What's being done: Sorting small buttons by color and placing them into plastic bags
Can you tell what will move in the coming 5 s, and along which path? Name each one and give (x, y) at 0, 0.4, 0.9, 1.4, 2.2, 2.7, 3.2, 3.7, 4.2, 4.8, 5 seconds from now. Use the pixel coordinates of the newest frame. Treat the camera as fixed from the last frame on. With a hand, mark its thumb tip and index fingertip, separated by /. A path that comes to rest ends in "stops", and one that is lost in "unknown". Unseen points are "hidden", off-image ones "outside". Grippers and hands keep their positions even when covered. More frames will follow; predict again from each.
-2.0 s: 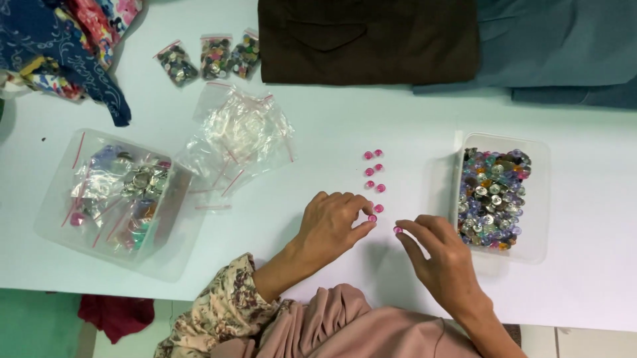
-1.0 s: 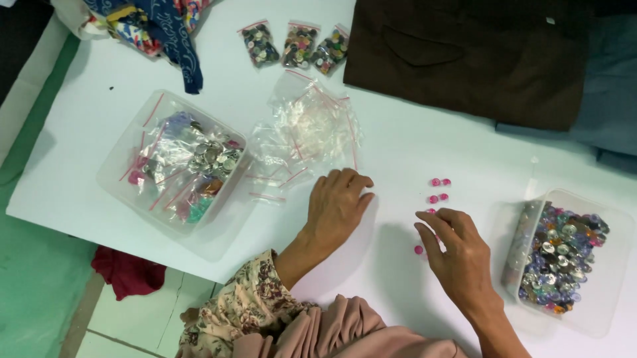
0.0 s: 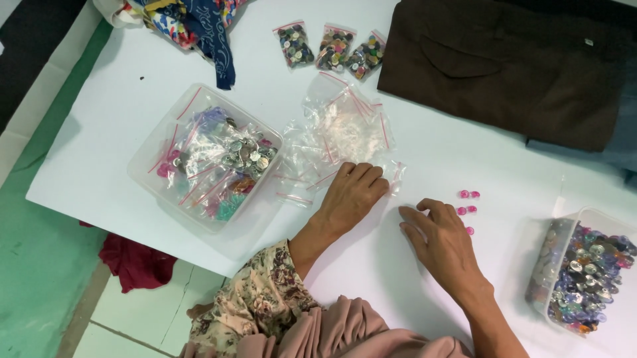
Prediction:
small clear zip bag: (418, 209) (418, 218) (426, 226) (423, 233) (422, 234) (415, 241) (414, 237) (408, 218) stops
pink button: (464, 194) (464, 194) (464, 194) (464, 194) (464, 194) (464, 194) (464, 194) (464, 194) (439, 196) (453, 207) (443, 221)
pink button: (475, 194) (475, 194) (475, 194) (475, 194) (475, 194) (475, 194) (475, 194) (478, 194) (442, 198) (460, 210) (450, 223)
left hand: (386, 187)/(380, 188) (415, 216)/(419, 217) (419, 230)/(418, 225) (421, 237)/(419, 234) (415, 230)/(411, 229) (422, 270)/(435, 220) (422, 266)/(431, 229) (420, 245)/(421, 201) stops
right hand: (406, 225)/(404, 212) (429, 224)/(432, 214) (444, 241)/(450, 233) (428, 246)/(433, 235) (423, 246)/(426, 245) (424, 256)/(424, 251) (437, 252)/(440, 240) (471, 196)/(480, 187) (436, 200)/(441, 191) (450, 215)/(454, 202) (439, 227)/(442, 212)

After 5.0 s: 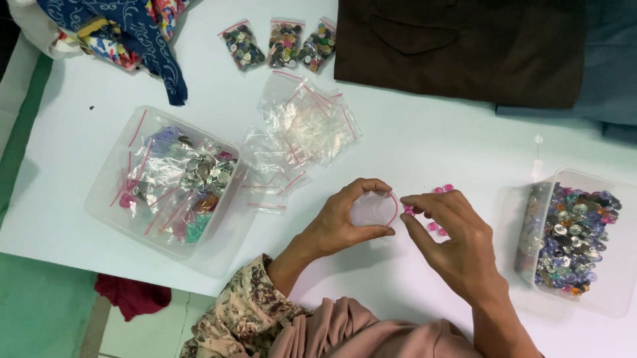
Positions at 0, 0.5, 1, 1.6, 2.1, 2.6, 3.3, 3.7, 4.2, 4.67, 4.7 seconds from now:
small clear zip bag: (374, 210) (375, 211) (376, 214) (378, 215) (378, 218) stops
pink button: (438, 191) (438, 191) (436, 191) (436, 194) (419, 205) (397, 220) hidden hidden hidden hidden hidden
pink button: (435, 205) (435, 205) hidden hidden hidden hidden (438, 205) (434, 203) (414, 219) hidden hidden
pink button: (446, 210) (446, 210) (446, 210) (446, 210) hidden hidden hidden hidden (422, 220) hidden hidden
left hand: (391, 235)/(386, 191) (391, 237)/(388, 194) (388, 240)/(387, 195) (391, 242)/(390, 196) (393, 246)/(391, 200) (395, 245)/(395, 199) (395, 249)/(397, 205) stops
right hand: (405, 217)/(405, 201) (450, 196)/(452, 184) (432, 195)/(436, 187) (429, 196)/(432, 192) (429, 193)/(432, 189) (397, 226)/(403, 213) (440, 214)/(443, 199) (434, 208)/(436, 199) (410, 225)/(411, 211) (442, 228)/(446, 212) (446, 230)/(450, 214)

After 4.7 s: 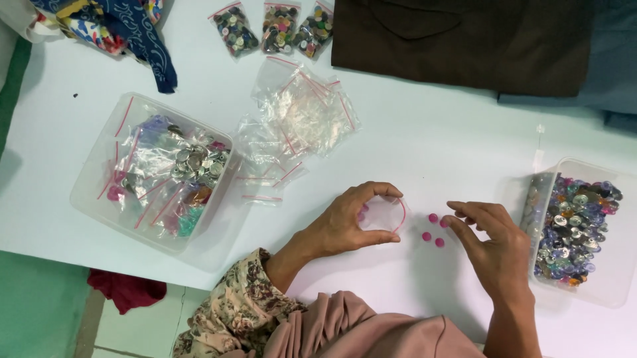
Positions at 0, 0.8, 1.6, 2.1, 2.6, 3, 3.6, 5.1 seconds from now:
small clear zip bag: (382, 214) (384, 214) (382, 214) (385, 216) (384, 216) (380, 214) (421, 164) (479, 154)
pink button: (439, 243) (439, 243) (439, 243) (434, 237) (430, 228) hidden hidden hidden
left hand: (396, 243)/(397, 198) (397, 243)/(398, 200) (395, 243)/(397, 199) (398, 246)/(400, 202) (396, 245)/(399, 201) (395, 242)/(396, 198) (433, 159)/(441, 142) (459, 175)/(460, 144)
right hand: (447, 222)/(451, 205) (425, 222)/(424, 210) (439, 234)/(443, 216) (427, 244)/(428, 228) (424, 234)/(426, 219) (450, 183)/(446, 176) (454, 169)/(453, 153) (474, 173)/(473, 160)

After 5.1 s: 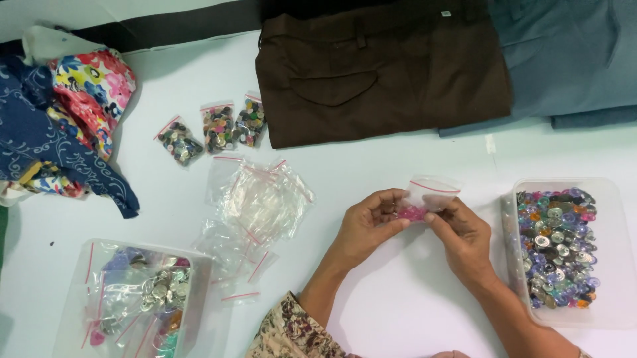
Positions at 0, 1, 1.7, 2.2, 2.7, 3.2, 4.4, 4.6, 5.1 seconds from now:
small clear zip bag: (426, 198) (419, 202) (425, 204) (425, 206) (422, 208) (411, 200) (423, 216) (426, 219) (428, 221)
left hand: (411, 226)/(405, 194) (412, 214)/(411, 213) (412, 214)/(408, 218) (415, 219)/(406, 222) (418, 221)/(407, 220) (418, 220)/(409, 220) (423, 229)/(408, 229) (425, 233)/(411, 233) (426, 235)/(411, 237)
right hand: (429, 216)/(424, 204) (426, 219)/(423, 221) (426, 217)/(424, 228) (431, 213)/(425, 221) (429, 213)/(423, 220) (424, 219)/(419, 217) (417, 225)/(419, 222) (438, 213)/(437, 211) (438, 215)/(439, 213)

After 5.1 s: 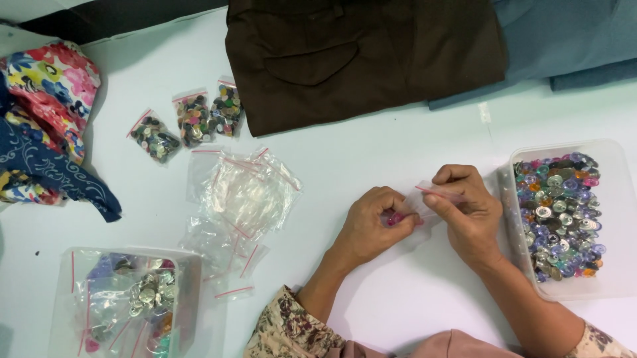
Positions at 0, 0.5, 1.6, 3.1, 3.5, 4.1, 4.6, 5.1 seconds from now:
small clear zip bag: (418, 204) (415, 195) (402, 191) (403, 195) (401, 204) stops
left hand: (416, 218)/(400, 222) (413, 212)/(403, 213) (398, 192)/(399, 199) (403, 204)/(401, 197) (408, 206)/(404, 200) (406, 207)/(404, 207) stops
right hand: (427, 196)/(429, 194) (429, 191)/(425, 192) (417, 195)/(417, 199) (426, 193)/(423, 190) (413, 202)/(410, 197) stops

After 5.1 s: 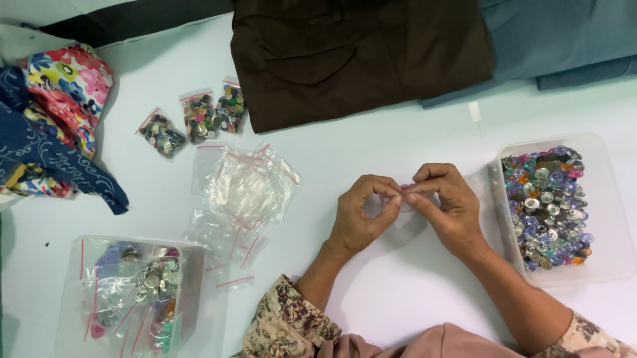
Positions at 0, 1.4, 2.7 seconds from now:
small clear zip bag: (398, 196) (395, 195) (336, 213)
left hand: (400, 197)/(397, 198) (380, 188)/(379, 188) (326, 207)/(327, 208)
right hand: (409, 196)/(408, 192) (389, 208)/(392, 205) (353, 218)/(353, 218)

